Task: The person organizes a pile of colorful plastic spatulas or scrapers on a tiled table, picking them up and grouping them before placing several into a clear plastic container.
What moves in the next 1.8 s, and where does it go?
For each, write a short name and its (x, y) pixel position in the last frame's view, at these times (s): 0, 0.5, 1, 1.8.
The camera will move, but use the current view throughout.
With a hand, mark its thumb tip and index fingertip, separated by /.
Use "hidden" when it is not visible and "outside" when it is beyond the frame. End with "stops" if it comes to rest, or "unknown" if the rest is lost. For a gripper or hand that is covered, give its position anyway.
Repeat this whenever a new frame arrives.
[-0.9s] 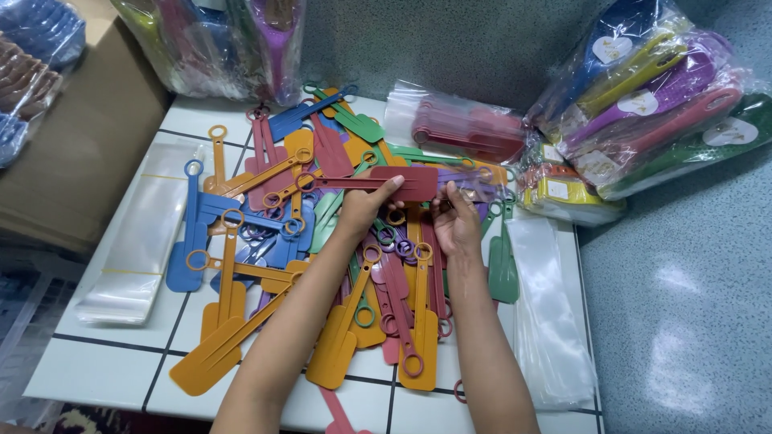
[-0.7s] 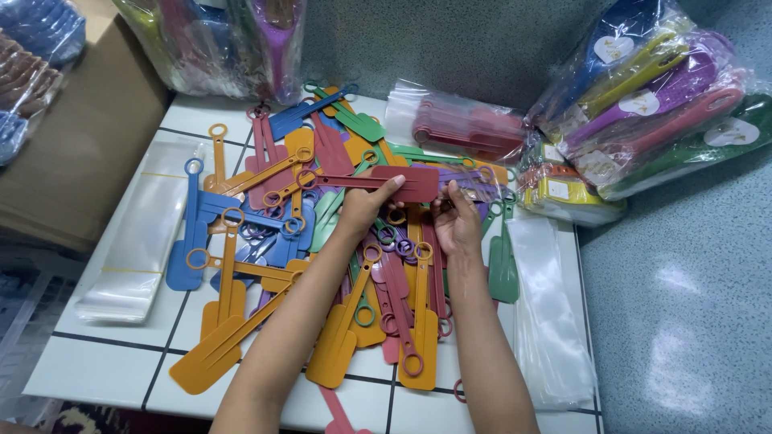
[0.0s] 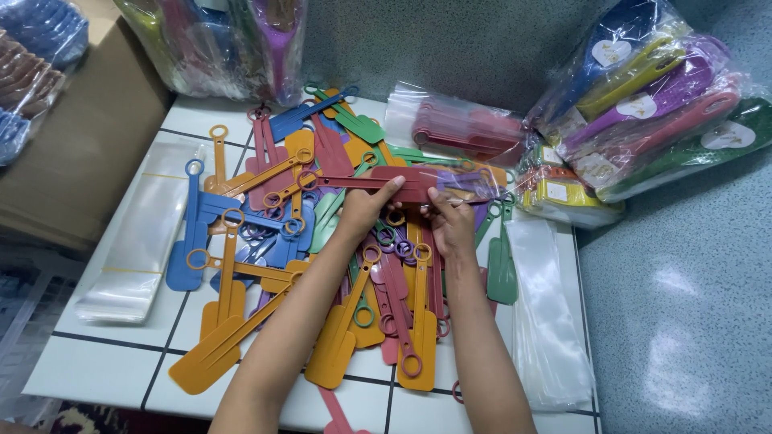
red plastic spatula: (375, 183) (404, 177) (419, 179) (445, 180)
left hand: (401, 179)/(395, 181) (339, 160)/(350, 159) (367, 166)/(367, 167) (388, 167)/(398, 189)
right hand: (432, 190)/(433, 197) (459, 189)/(460, 195) (463, 188)/(465, 195) (439, 187)/(439, 193)

